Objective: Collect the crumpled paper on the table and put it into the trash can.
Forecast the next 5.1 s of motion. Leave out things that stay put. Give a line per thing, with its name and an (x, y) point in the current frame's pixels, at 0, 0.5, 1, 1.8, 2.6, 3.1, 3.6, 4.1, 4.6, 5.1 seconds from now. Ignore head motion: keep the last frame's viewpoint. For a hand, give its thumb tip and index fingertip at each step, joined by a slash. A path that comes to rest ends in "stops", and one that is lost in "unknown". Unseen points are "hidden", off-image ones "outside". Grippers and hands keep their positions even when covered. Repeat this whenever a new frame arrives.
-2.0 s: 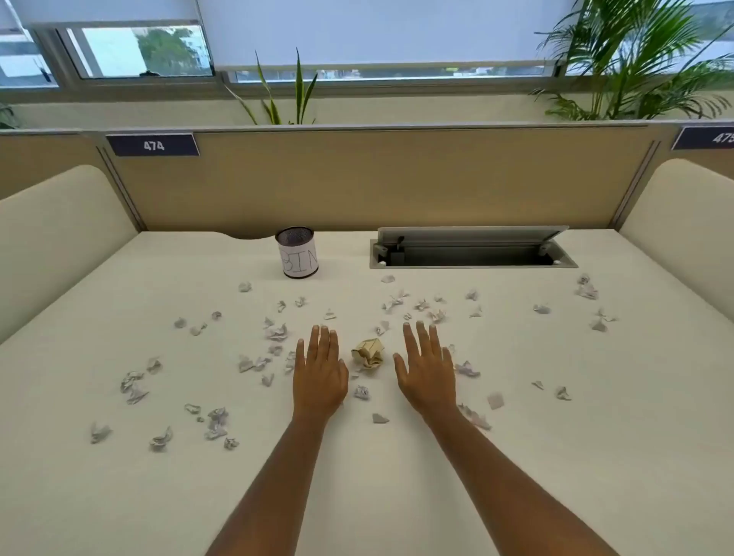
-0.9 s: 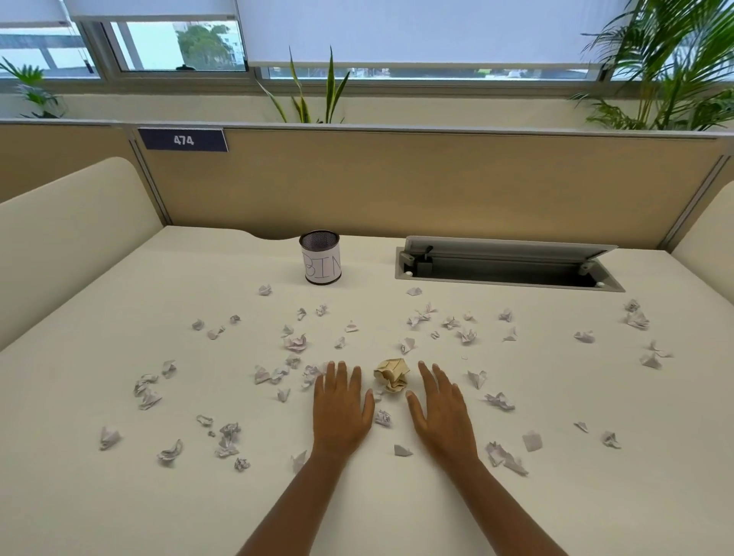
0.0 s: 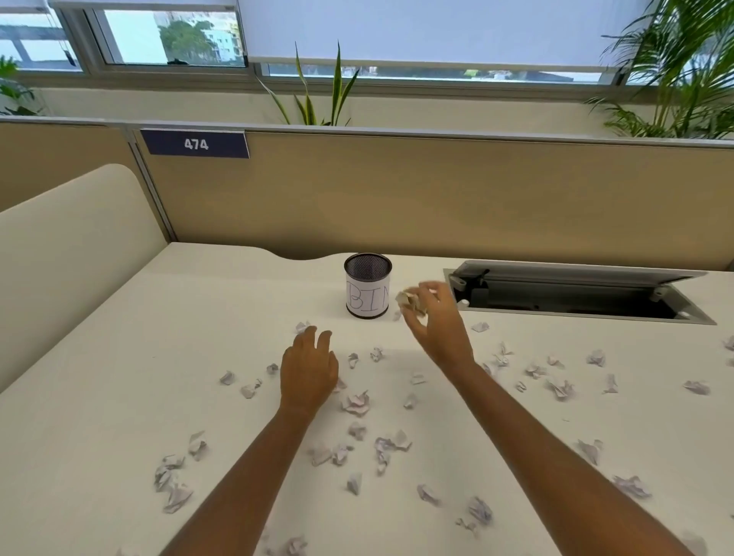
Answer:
crumpled brown paper ball: (409, 302) (362, 245) hidden hidden hidden hidden hidden hidden hidden hidden
white paper scrap: (377, 354) (377, 354) (377, 354) (380, 275) hidden hidden hidden hidden hidden hidden
crumpled white paper: (357, 404) (357, 404) (357, 404) (357, 404) (357, 404) (355, 408) (358, 336) (374, 266) hidden hidden
white paper scrap: (411, 401) (411, 401) (411, 401) (411, 401) (411, 401) (406, 364) (401, 329) hidden hidden hidden
white paper scrap: (227, 377) (227, 377) (227, 377) (227, 377) (227, 377) (227, 377) (227, 377) (227, 377) (227, 377) (258, 373)
left hand: (324, 369)/(322, 347) (320, 372)/(318, 345) (319, 356)/(318, 328) (307, 336)/(317, 326) (355, 280)/(368, 263) (371, 400)/(358, 373) (355, 337)/(363, 340) (367, 262)/(375, 256) (310, 331)/(309, 309) (269, 384)/(245, 356)
right hand: (405, 305)/(407, 297) (362, 251)/(366, 243) (376, 320)/(380, 304) (383, 271)/(387, 279) (400, 320)/(396, 313) (409, 405)/(399, 389) (405, 325)/(398, 325) (386, 255)/(374, 258) (351, 336)/(341, 321) (278, 379)/(261, 349)

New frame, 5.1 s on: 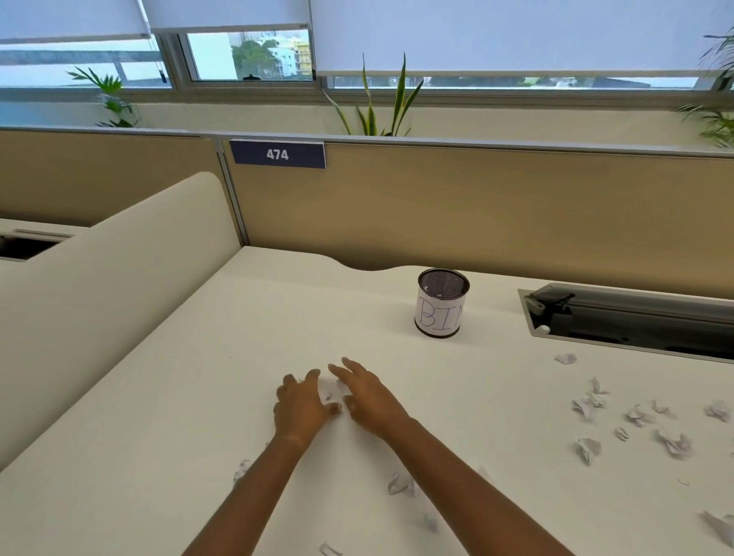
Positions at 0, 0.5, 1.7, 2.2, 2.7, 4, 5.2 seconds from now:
white paper scrap: (329, 385) (360, 385) hidden hidden hidden hidden hidden
white paper scrap: (333, 393) (377, 383) hidden hidden hidden hidden hidden
white paper scrap: (565, 359) (565, 359) (565, 359) (565, 359) hidden (495, 326) hidden
crumpled white paper: (470, 484) (470, 484) (470, 484) (470, 484) (470, 484) (465, 466) (452, 276)
left hand: (340, 398)/(316, 365) (370, 382)/(374, 378) (382, 384)/(384, 360) (409, 388)/(406, 362) (406, 391)/(410, 369) (440, 435)/(469, 446) (433, 265)/(440, 261)
right hand: (348, 393)/(332, 360) (386, 385)/(375, 383) (470, 297)/(451, 278) (533, 382)/(519, 367) (583, 384)/(577, 383) (493, 326)/(484, 315) (505, 391)/(488, 387)

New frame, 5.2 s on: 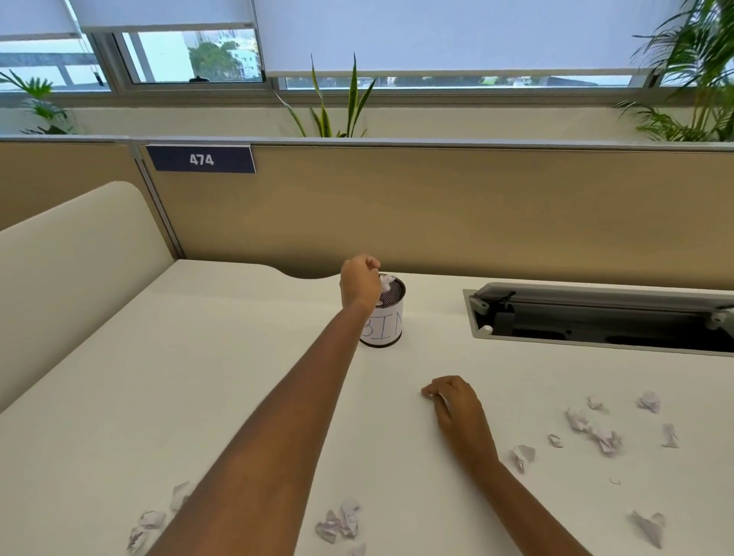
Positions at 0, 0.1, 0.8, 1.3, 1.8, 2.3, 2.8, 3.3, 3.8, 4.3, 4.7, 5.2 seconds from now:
crumpled white paper: (385, 282) (391, 297) hidden hidden hidden hidden hidden hidden hidden hidden hidden hidden
crumpled white paper: (329, 527) (329, 527) (332, 523) (331, 522) (325, 349) (373, 286) hidden hidden hidden hidden hidden hidden
crumpled white paper: (349, 518) (349, 518) (349, 518) (372, 515) (393, 327) (390, 278) hidden hidden hidden hidden hidden hidden
crumpled white paper: (181, 494) (181, 494) (181, 494) (181, 494) (181, 494) (181, 494) (181, 494) (181, 494) (181, 498) (217, 492) stops
crumpled white paper: (146, 528) (146, 528) (146, 528) (146, 528) (146, 528) (146, 528) (146, 528) (146, 528) (160, 505) (175, 482) (166, 497) (160, 498)
left hand: (364, 272)/(373, 267) (365, 276)/(370, 268) (347, 539)/(364, 487) (333, 516)/(339, 527) (331, 342)/(329, 354) (365, 285)/(369, 286) (341, 347)/(354, 331) (252, 465)/(275, 434) (164, 505)/(188, 493) (172, 488)/(186, 487) (169, 487)/(174, 484) (167, 485)/(167, 483)
right hand: (444, 400)/(427, 396) (444, 399)/(427, 395) outside/(346, 469) (369, 526)/(362, 526) (384, 330)/(380, 330) (396, 285)/(389, 286) (391, 349)/(378, 334) (301, 486)/(292, 465) (235, 523)/(226, 498) outside (175, 555)/(162, 546) outside

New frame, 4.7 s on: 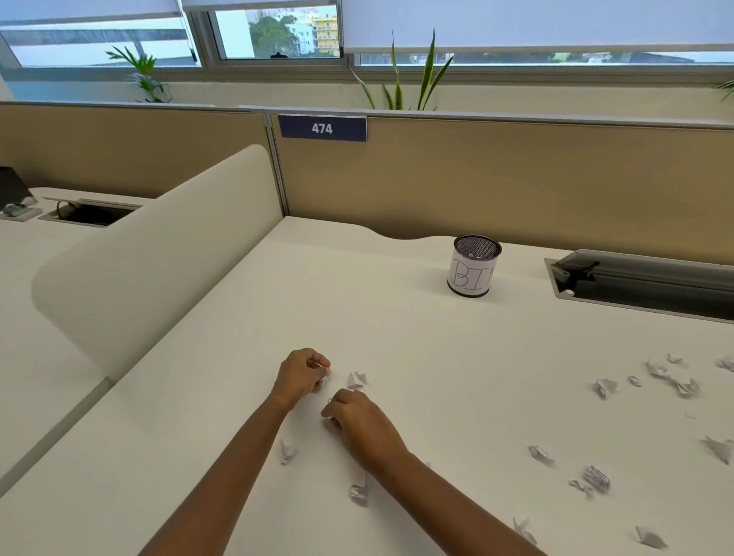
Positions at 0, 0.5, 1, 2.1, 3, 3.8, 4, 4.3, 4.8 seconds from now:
crumpled white paper: (357, 379) (357, 379) (361, 379) (420, 306) hidden hidden hidden hidden hidden
crumpled white paper: (287, 452) (288, 441) (404, 357) hidden hidden hidden hidden hidden hidden
crumpled white paper: (360, 492) (360, 492) (360, 492) (360, 492) (360, 492) (360, 492) (360, 492) (378, 482) (407, 466)
crumpled white paper: (422, 480) (422, 480) (422, 480) (422, 480) (422, 480) (422, 480) (422, 480) (422, 480) (448, 460)
left hand: (320, 373)/(326, 369) (319, 371)/(322, 368) (345, 375)/(362, 362) (416, 322)/(425, 316) (465, 243)/(474, 236) (414, 402)/(403, 384) (402, 440)/(392, 403) (386, 500)/(391, 429) (409, 468)/(421, 475)
right hand: (340, 409)/(325, 405) (304, 438)/(293, 432) (406, 365)/(398, 358) (503, 249)/(491, 227) (509, 325)/(499, 313) (520, 388)/(527, 403) (491, 416)/(486, 387) (418, 484)/(404, 440) (450, 464)/(438, 454)

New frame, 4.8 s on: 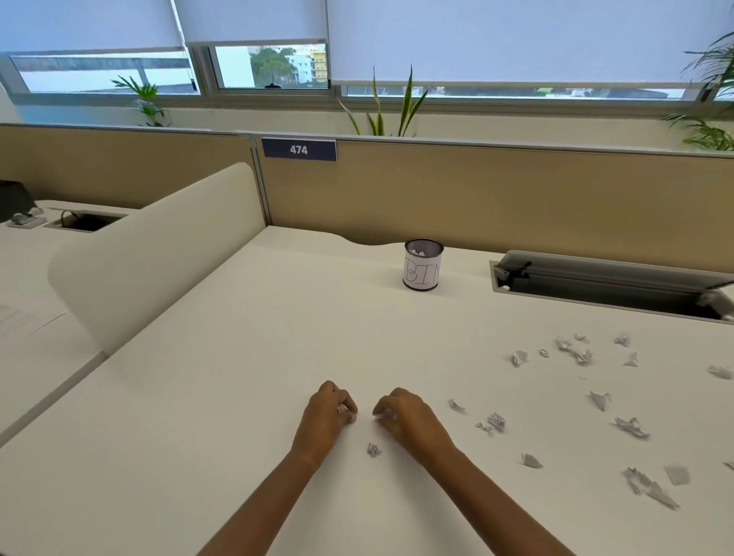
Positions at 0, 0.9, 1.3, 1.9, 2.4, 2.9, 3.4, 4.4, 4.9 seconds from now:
crumpled white paper: (344, 409) (346, 363) hidden hidden hidden hidden hidden hidden hidden
crumpled white paper: (380, 409) (417, 381) (418, 368) (420, 353) (435, 282) (420, 247) hidden hidden hidden
white paper scrap: (374, 449) (374, 449) (348, 394) (358, 366) (369, 293) hidden hidden hidden hidden
crumpled white paper: (497, 422) (497, 422) (497, 422) (497, 422) (497, 422) (497, 422) (497, 422) (497, 422) (476, 407)
left hand: (349, 417)/(356, 418) (349, 367)/(355, 363) (339, 378)/(345, 376) (352, 368)/(361, 369) (368, 297)/(369, 299) (405, 261)/(405, 263) (432, 239)/(432, 230) (353, 374)/(353, 355) (373, 389)/(387, 385)
right hand: (380, 410)/(373, 405) (412, 384)/(410, 381) (414, 372)/(414, 367) (417, 357)/(418, 352) (430, 286)/(429, 286) (428, 244)/(424, 233) (458, 325)/(448, 317) (489, 368)/(475, 357) (481, 419)/(476, 405)

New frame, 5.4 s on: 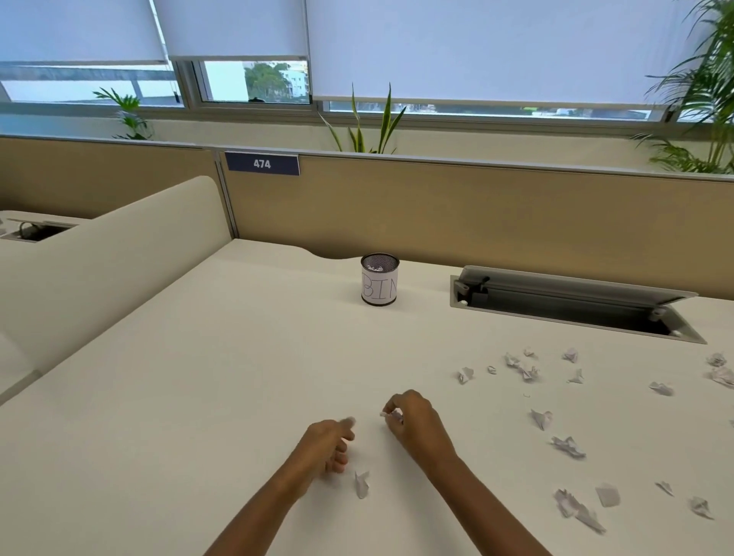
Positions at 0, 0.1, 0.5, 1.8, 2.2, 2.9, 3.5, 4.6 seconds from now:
crumpled white paper: (393, 413) (387, 421) (405, 403) hidden hidden hidden hidden hidden
white paper scrap: (361, 484) (361, 484) (366, 444) (374, 250) hidden hidden hidden hidden
crumpled white paper: (464, 375) (464, 375) (464, 375) (464, 375) (464, 375) (464, 375) (467, 368) (380, 241)
left hand: (353, 421)/(352, 441) (378, 448)/(356, 455) (358, 443)/(374, 445) (361, 227)/(378, 227) (381, 252)/(389, 249) (391, 324)/(399, 311) (402, 316)/(407, 318) (368, 231)/(387, 228)
right hand: (390, 408)/(386, 406) (389, 414)/(384, 412) (406, 407)/(398, 404) (396, 408)/(400, 382) (398, 410)/(400, 381) (411, 401)/(410, 379) (452, 377)/(443, 367) (441, 351)/(439, 337)

